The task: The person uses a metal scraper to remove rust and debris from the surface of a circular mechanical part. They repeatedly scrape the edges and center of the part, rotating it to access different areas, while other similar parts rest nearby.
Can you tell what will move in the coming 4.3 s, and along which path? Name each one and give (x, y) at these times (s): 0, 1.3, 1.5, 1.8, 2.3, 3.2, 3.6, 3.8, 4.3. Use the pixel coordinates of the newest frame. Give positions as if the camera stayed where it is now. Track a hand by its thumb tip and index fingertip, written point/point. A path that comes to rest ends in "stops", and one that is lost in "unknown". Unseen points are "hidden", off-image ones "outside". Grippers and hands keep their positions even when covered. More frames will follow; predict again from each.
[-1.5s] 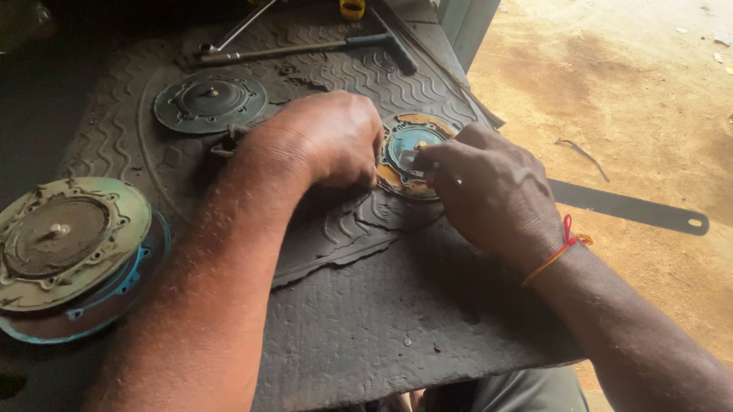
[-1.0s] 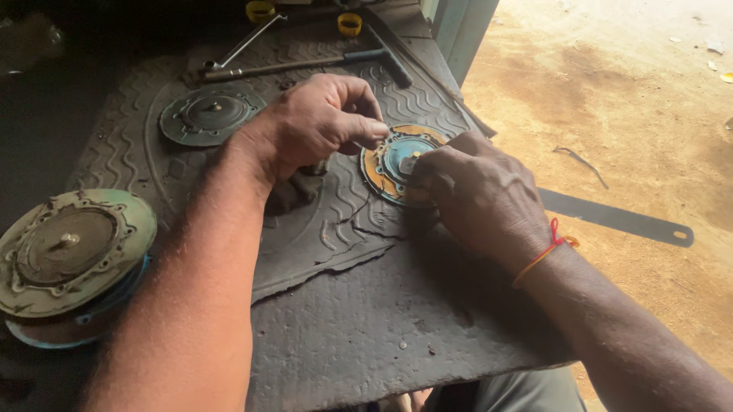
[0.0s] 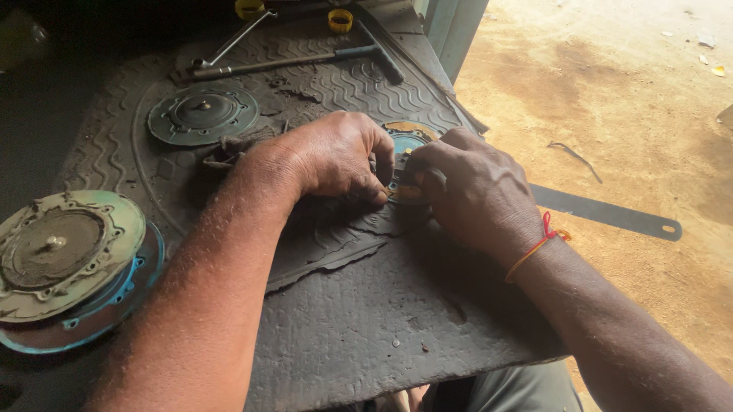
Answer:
blue and orange metal disc: (403, 154) (451, 157) (451, 157) (451, 157) (445, 157) (439, 151) (436, 167) (433, 169) (427, 167)
hacksaw blade scraper: (541, 196) (523, 181) (508, 182) (506, 185) (642, 246) (616, 229) (623, 221) (606, 215) (573, 192)
left hand: (380, 206)/(387, 181) (467, 82)/(458, 73) (579, 78)/(576, 68) (455, 39)/(484, 19) (403, 163)/(390, 150) (413, 162)/(397, 162) (429, 196)/(394, 167) (432, 201)/(393, 146) (428, 202)/(405, 146)
right hand: (424, 173)/(417, 166) (405, 221)/(396, 194) (403, 244)/(373, 207) (407, 243)/(391, 218) (530, 186)/(532, 166) (494, 187)/(486, 163) (485, 190)/(476, 184) (478, 188)/(461, 189) (460, 177)/(450, 184)

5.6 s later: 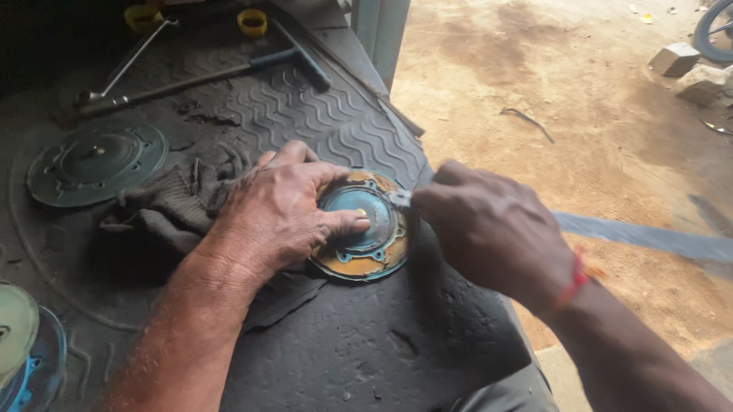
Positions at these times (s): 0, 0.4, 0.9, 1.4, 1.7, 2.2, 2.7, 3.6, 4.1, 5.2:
hacksaw blade scraper: (567, 223) (587, 235) (590, 237) (565, 229) (565, 214) (564, 229) (565, 233) (557, 234) (559, 223) (580, 242)
right hand: (441, 202)/(413, 205) (462, 226)/(437, 225) (450, 223)/(428, 222) (434, 211)/(410, 211) (437, 200)/(418, 209) (424, 205)/(403, 212) (436, 214)/(419, 223) (419, 211)/(403, 223) (420, 206)/(409, 219) (435, 211)/(418, 215)

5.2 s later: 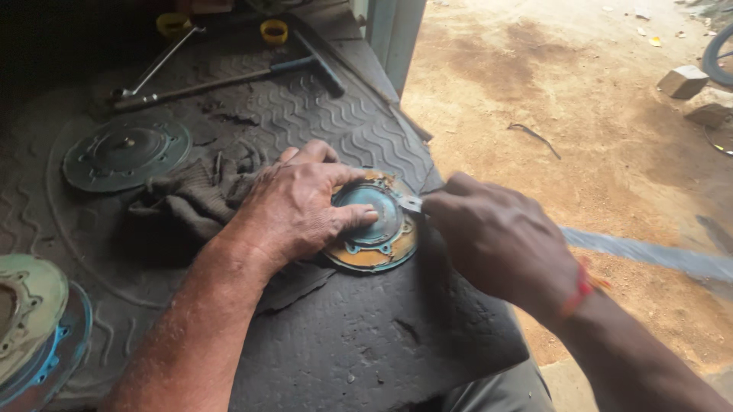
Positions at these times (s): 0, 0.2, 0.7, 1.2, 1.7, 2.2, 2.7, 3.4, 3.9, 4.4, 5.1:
blue and orange metal disc: (368, 219) (369, 219) (368, 218) (368, 218) (357, 220) (363, 214) (360, 210) (360, 211) (357, 212) stops
hacksaw blade scraper: (575, 237) (568, 224) (565, 228) (585, 239) (580, 252) (551, 227) (538, 216) (530, 217) (530, 208) (541, 228) (548, 209)
left hand: (374, 218)/(367, 172) (375, 218)/(365, 173) (376, 217)/(368, 171) (373, 218)/(367, 172) (350, 213)/(345, 214) (383, 228)/(368, 173) (376, 227)/(369, 177) (380, 230)/(365, 179) (384, 234)/(365, 168) (382, 241)/(355, 163) (381, 243)/(358, 163)
right hand: (438, 207)/(422, 211) (436, 200)/(421, 210) (438, 197)/(428, 210) (452, 209)/(439, 211) (445, 228)/(432, 213) (415, 216)/(402, 199) (409, 208)/(401, 205) (396, 194)/(399, 198) (396, 198)/(396, 211) (405, 214)/(394, 218) (399, 206)/(396, 214)

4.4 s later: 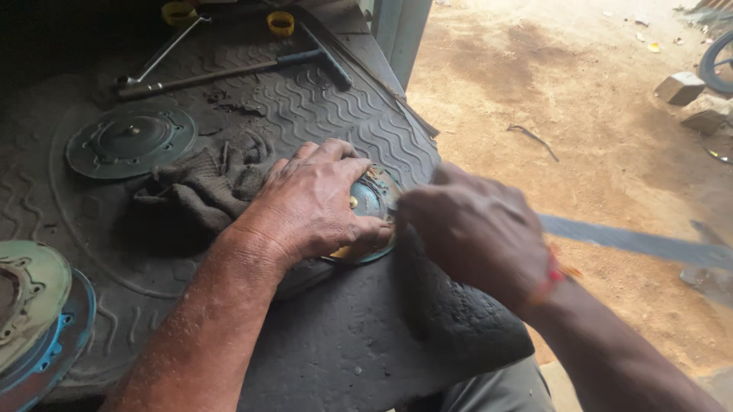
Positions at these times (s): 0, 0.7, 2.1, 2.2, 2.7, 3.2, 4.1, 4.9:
hacksaw blade scraper: (557, 227) (564, 208) (544, 213) (548, 230) (555, 231) (537, 218) (532, 211) (548, 229)
right hand: (418, 209)/(406, 213) (411, 200)/(407, 208) (428, 195)/(428, 198) (421, 200)/(420, 202) (420, 205)/(428, 204) (422, 197)/(424, 199) (408, 195)/(413, 191) (416, 212)/(422, 206)

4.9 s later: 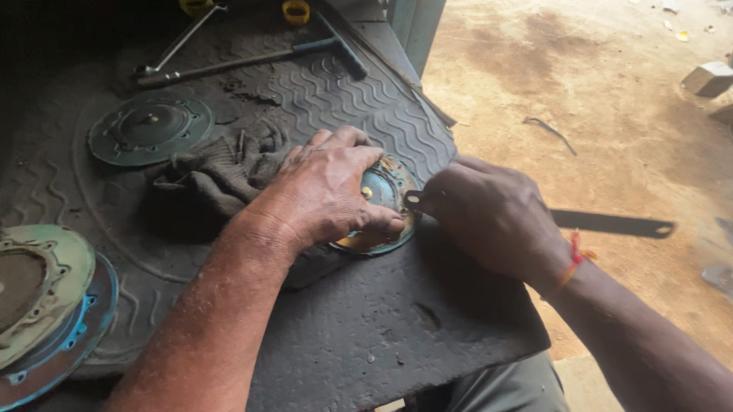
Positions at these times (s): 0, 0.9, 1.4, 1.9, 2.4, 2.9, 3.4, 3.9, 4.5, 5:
blue and orange metal disc: (374, 199) (376, 199) (376, 202) (374, 201) (377, 200) (378, 202) (375, 207) (372, 205) (382, 221) (379, 221)
hacksaw blade scraper: (558, 219) (555, 204) (543, 200) (533, 191) (531, 193) (589, 279) (583, 272) (581, 271) (575, 271) (570, 270)
left hand: (403, 229)/(379, 150) (400, 232)/(379, 147) (395, 232)/(374, 114) (397, 236)/(370, 113) (396, 236)/(372, 113) (400, 224)/(374, 123) (398, 154)/(381, 150) (396, 170)/(377, 145) (376, 152)/(375, 162) (370, 151)/(367, 158)
right hand: (425, 200)/(431, 195) (428, 178)/(437, 179) (427, 173)/(434, 173) (411, 165)/(423, 163) (411, 166)/(421, 167) (459, 220)/(456, 220) (454, 219)/(452, 214) (453, 218)/(453, 210) (444, 220)/(442, 214) (442, 216)/(444, 213)

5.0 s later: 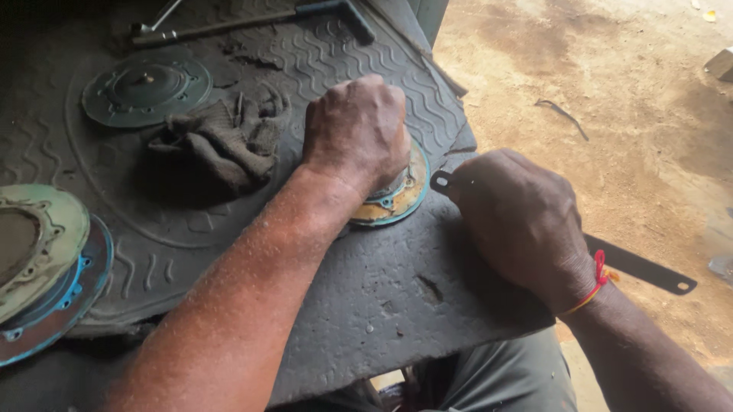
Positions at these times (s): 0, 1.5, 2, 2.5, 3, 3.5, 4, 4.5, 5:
left hand: (382, 119)/(379, 127) (388, 112)/(384, 111) (416, 133)/(372, 111) (379, 110)/(372, 115) (417, 133)/(367, 108) (407, 125)/(384, 119) (379, 89)/(367, 115) (343, 63)/(332, 53) (362, 121)/(375, 109)
right hand: (456, 187)/(458, 184) (456, 189)/(456, 188) (457, 188)/(459, 188) (456, 189)/(460, 187) (459, 189)/(460, 187) (456, 191)/(458, 188) (456, 197)/(457, 192) (460, 195)/(463, 191) (457, 205)/(459, 186)

